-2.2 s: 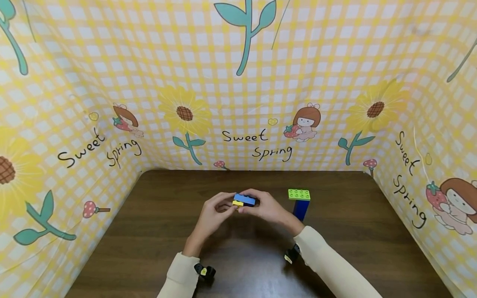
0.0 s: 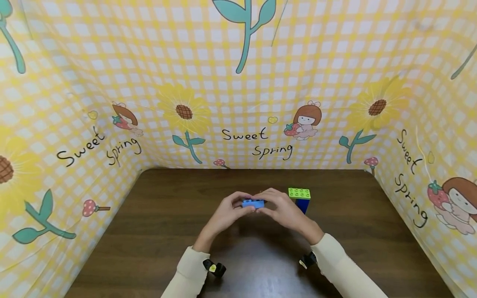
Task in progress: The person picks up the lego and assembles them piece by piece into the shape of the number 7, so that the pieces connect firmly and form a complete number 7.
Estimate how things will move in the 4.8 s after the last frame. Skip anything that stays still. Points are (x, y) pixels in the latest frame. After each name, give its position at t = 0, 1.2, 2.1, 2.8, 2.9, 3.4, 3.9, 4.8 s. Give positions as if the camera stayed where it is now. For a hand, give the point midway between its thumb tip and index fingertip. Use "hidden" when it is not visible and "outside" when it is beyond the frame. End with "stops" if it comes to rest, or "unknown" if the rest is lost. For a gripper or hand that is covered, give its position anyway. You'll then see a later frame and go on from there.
light blue brick with small yellow plate: (253, 204) (251, 196) (254, 193) (254, 195) stops
dark blue brick column with lime green plate: (301, 200) (300, 204) (274, 211) (269, 210) stops
left hand: (245, 201) (244, 197) (248, 194) (249, 196) (249, 197) (249, 191) (254, 195) (253, 196)
right hand: (246, 204) (289, 193) (264, 202) (257, 201) stops

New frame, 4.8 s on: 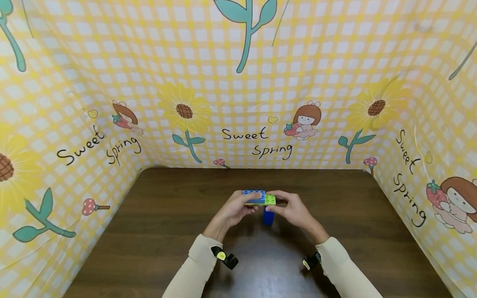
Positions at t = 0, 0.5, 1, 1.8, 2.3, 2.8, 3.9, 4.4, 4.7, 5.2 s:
light blue brick with small yellow plate: (254, 196) (254, 196) (261, 194) (268, 192) stops
dark blue brick column with lime green plate: (268, 210) (268, 209) (275, 209) (281, 206) (281, 207) (281, 207) (281, 207) (280, 206) (278, 206) (276, 205)
small orange brick: hidden hidden hidden hidden hidden hidden (259, 178) (265, 175) (270, 176) (276, 178)
left hand: (253, 195) (252, 194) (243, 186) (253, 192) (254, 196) (253, 199) (252, 180) (258, 177) (263, 179) (270, 181)
right hand: (257, 200) (257, 200) (264, 199) (270, 196) (271, 196) (271, 197) (272, 198) (271, 197) (268, 197) (265, 196)

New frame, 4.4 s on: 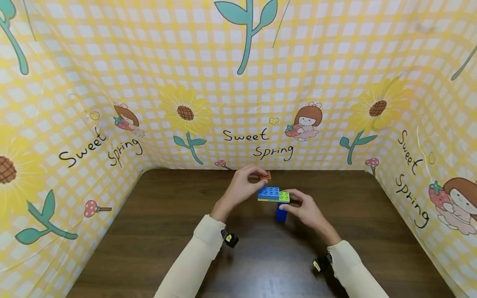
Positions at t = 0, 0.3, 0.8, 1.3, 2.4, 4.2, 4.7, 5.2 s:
light blue brick with small yellow plate: (268, 194) (267, 193) (267, 196) (268, 190) (267, 192) (252, 194) (248, 195) (252, 188)
dark blue brick column with lime green plate: (282, 208) (279, 207) (277, 207) (277, 208) (276, 209) (270, 206) stops
small orange brick: (266, 176) (271, 178) (277, 179) (280, 187) (280, 191) (267, 192) (262, 191) (266, 186)
left hand: (259, 178) (264, 180) (271, 183) (274, 190) (273, 194) (239, 188) (242, 192) (241, 187)
right hand: (272, 199) (270, 199) (267, 197) (266, 197) (267, 197) (268, 203) (264, 205) (264, 209)

